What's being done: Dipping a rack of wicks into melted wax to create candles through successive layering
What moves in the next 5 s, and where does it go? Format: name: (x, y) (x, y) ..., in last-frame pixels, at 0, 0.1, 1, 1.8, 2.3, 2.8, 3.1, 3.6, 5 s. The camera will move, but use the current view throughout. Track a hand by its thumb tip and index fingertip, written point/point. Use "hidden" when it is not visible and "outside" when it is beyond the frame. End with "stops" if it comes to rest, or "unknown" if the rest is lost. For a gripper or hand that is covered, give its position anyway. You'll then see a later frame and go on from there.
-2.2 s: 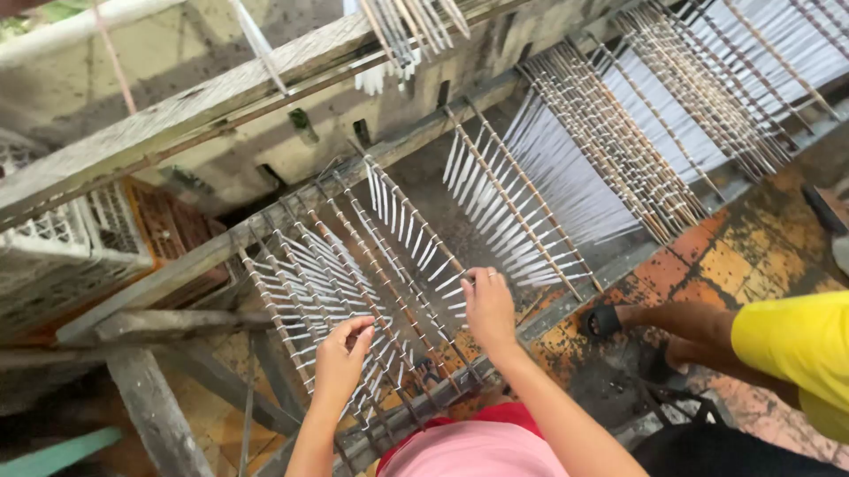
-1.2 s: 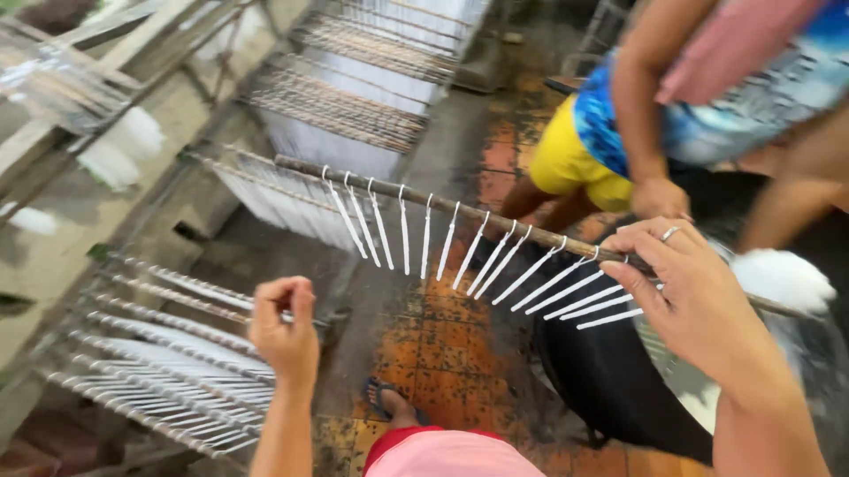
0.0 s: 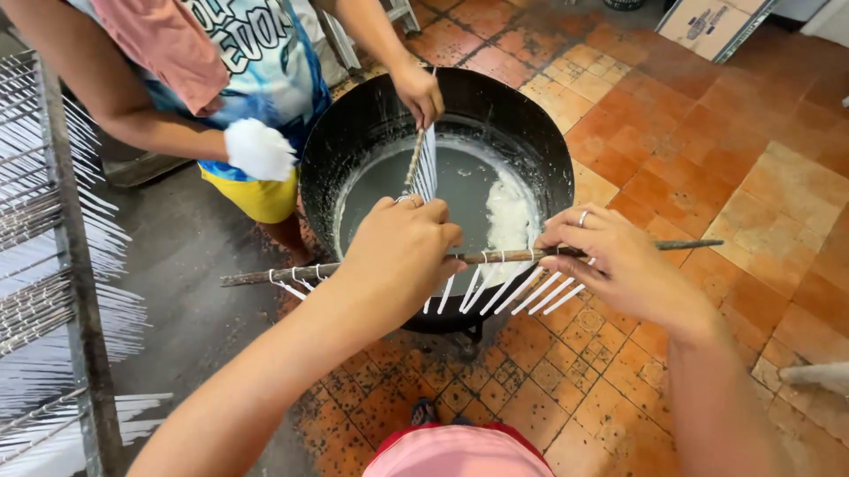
wooden stick with hanging white wicks: (475, 258) (472, 245) (551, 101) (425, 167) (424, 221) (418, 166) (443, 128) (525, 99) (525, 126)
left hand: (461, 270)/(443, 256) (462, 258)/(442, 250) (520, 137)/(508, 139) (419, 194)/(412, 195) (424, 232)/(420, 233) (413, 184)/(406, 184) (439, 146)/(431, 146) (505, 127)/(498, 126) (472, 181)/(459, 173)
right hand: (542, 265)/(535, 254) (542, 253)/(533, 242) (607, 77)/(596, 77) (565, 164)/(574, 145) (562, 157)/(571, 140) (560, 165)/(567, 146) (559, 168)/(571, 140) (554, 88)/(543, 68) (538, 125)/(531, 118)

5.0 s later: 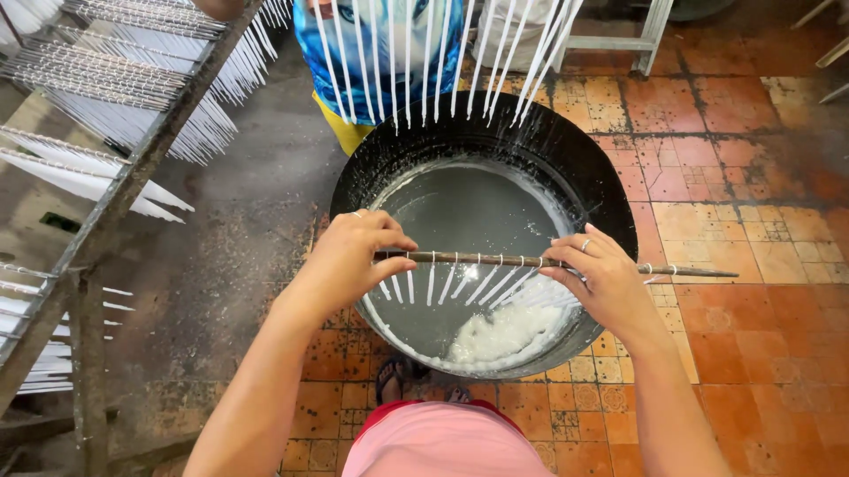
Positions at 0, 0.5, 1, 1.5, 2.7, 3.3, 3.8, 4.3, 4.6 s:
wooden stick with hanging white wicks: (520, 261) (519, 260) (514, 260) (511, 266) (474, 223) (464, 249) (480, 200) (512, 208) (520, 235)
left hand: (413, 266)/(412, 249) (421, 266)/(417, 256) (398, 269)/(397, 245) (484, 278)/(479, 265) (457, 236)/(451, 230) (456, 261)/(451, 257) (467, 212)/(458, 206) (494, 221)/(490, 206) (500, 245)/(496, 230)
right hand: (544, 269)/(545, 257) (536, 268)/(540, 254) (535, 270)/(538, 257) (522, 274)/(525, 262) (610, 310)/(627, 303) (612, 308)/(628, 304) (608, 309)/(623, 301) stops

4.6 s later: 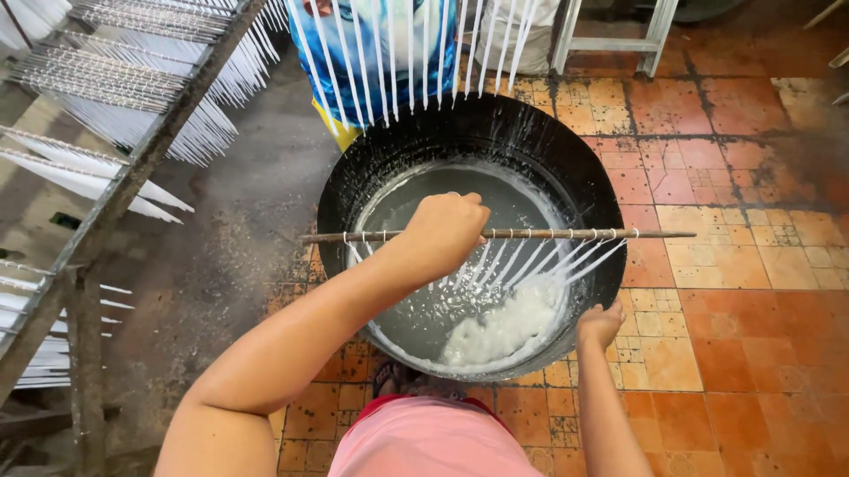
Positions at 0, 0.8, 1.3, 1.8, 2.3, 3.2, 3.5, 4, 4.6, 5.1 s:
wooden stick with hanging white wicks: (494, 233) (487, 229) (478, 211) (471, 208) (461, 223) (514, 213) (510, 228) (504, 227) (475, 247) (458, 248)
left hand: (474, 244)/(470, 229) (466, 241)/(459, 230) (464, 222)/(460, 209) (458, 216)/(454, 209) (454, 230)/(449, 222) (490, 222)/(481, 213) (487, 233)/(479, 225) (471, 233)/(464, 226) (462, 257)/(455, 250) (451, 256)/(443, 248)
right hand: (599, 308)/(614, 299) (598, 306)/(614, 298) (599, 308)/(614, 299) (600, 307)/(616, 300) (603, 305)/(616, 301) (605, 305)/(616, 298) (603, 305)/(614, 298) (603, 304)/(613, 298) (611, 291)/(657, 291) (488, 254)/(485, 239)

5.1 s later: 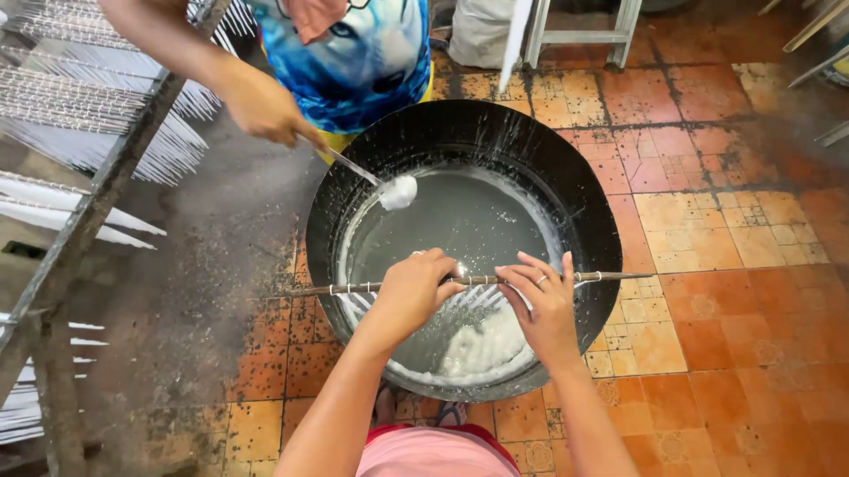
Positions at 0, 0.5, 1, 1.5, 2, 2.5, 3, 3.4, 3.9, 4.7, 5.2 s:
wooden stick with hanging white wicks: (467, 281) (474, 294) (486, 303) (491, 303) (493, 302) (495, 301) (488, 301) (486, 288) (454, 215) (444, 277) (449, 267)
left hand: (459, 289)/(450, 280) (464, 303)/(457, 294) (474, 313)/(466, 302) (481, 312)/(473, 302) (482, 310)/(475, 301) (483, 310)/(477, 302) (479, 309)/(470, 305) (476, 298)/(469, 291) (449, 221)/(443, 217) (437, 285)/(433, 279) (445, 273)/(438, 268)
right hand: (499, 286)/(495, 272) (628, 315)/(676, 311) (594, 328)/(628, 316) (595, 328)/(614, 315) (595, 327)/(610, 318) (594, 328)/(609, 318) (595, 327)/(612, 318) (595, 328)/(611, 318) (602, 326)/(621, 318) stops

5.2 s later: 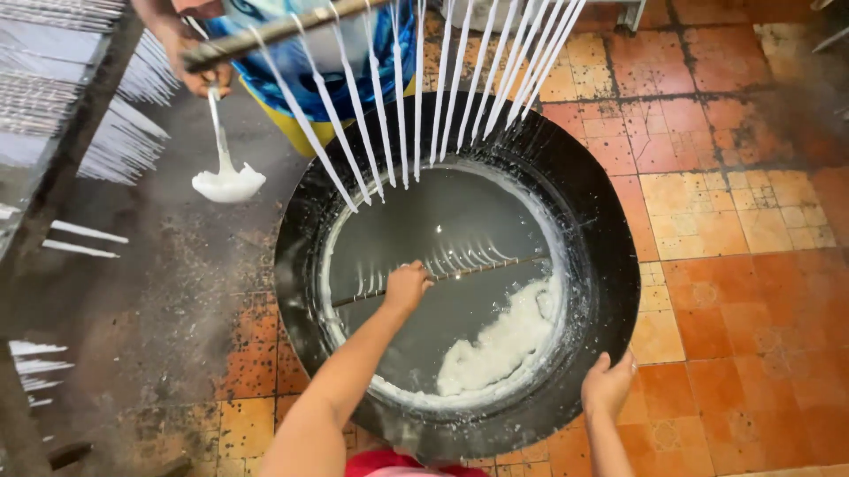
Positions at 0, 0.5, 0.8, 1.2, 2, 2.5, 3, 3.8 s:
wooden stick with hanging white wicks: (436, 278) (448, 295) (481, 345) (505, 372) (527, 379) (480, 294) (450, 274) (446, 277)
left hand: (433, 286)/(425, 280) (436, 304)/(426, 300) (454, 348)/(440, 336) (475, 381)/(460, 368) (490, 377)/(483, 363) (465, 304)/(453, 296) (440, 282)/(436, 273) (439, 283)/(435, 278)
right hand: (608, 356)/(625, 343) (599, 352)/(646, 334) (535, 369)/(534, 339) (556, 382)/(558, 364) (577, 407)/(582, 388) (624, 339)/(677, 321) (608, 348)/(636, 336) (607, 348)/(632, 335)

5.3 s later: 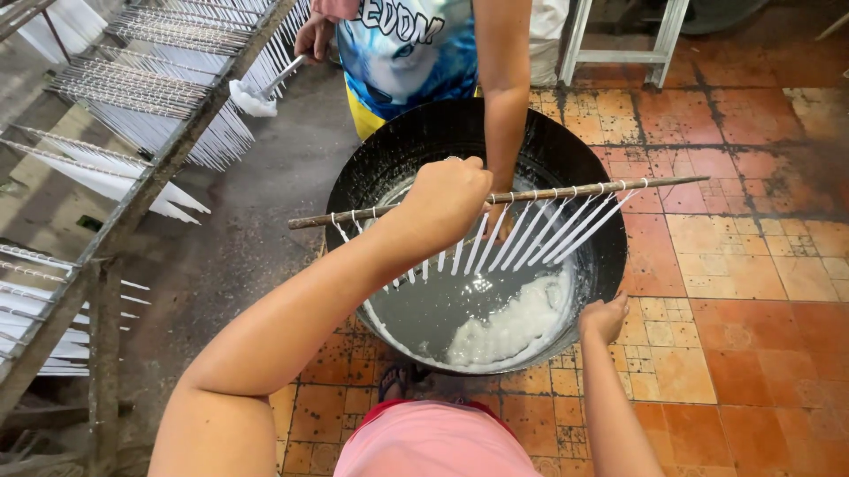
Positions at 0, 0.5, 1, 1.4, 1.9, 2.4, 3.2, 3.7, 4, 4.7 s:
wooden stick with hanging white wicks: (496, 199) (496, 198) (485, 193) (473, 198) (459, 221) (456, 212) (498, 203) (498, 226) stops
left hand: (478, 211)/(475, 197) (479, 210)/(474, 193) (472, 203)/(467, 189) (462, 204)/(458, 192) (451, 225)/(447, 219) (445, 218)/(443, 212) (477, 208)/(476, 196) (481, 233)/(478, 218) (478, 234)/(475, 216) (478, 238)/(470, 222)
right hand: (600, 306)/(623, 295) (601, 303)/(622, 293) (602, 303)/(620, 294) (602, 305)/(621, 296) (602, 301)/(621, 294) (604, 303)/(622, 293) (602, 303)/(622, 290) (601, 303)/(620, 290) (600, 304)/(618, 290) (559, 232)/(555, 219)

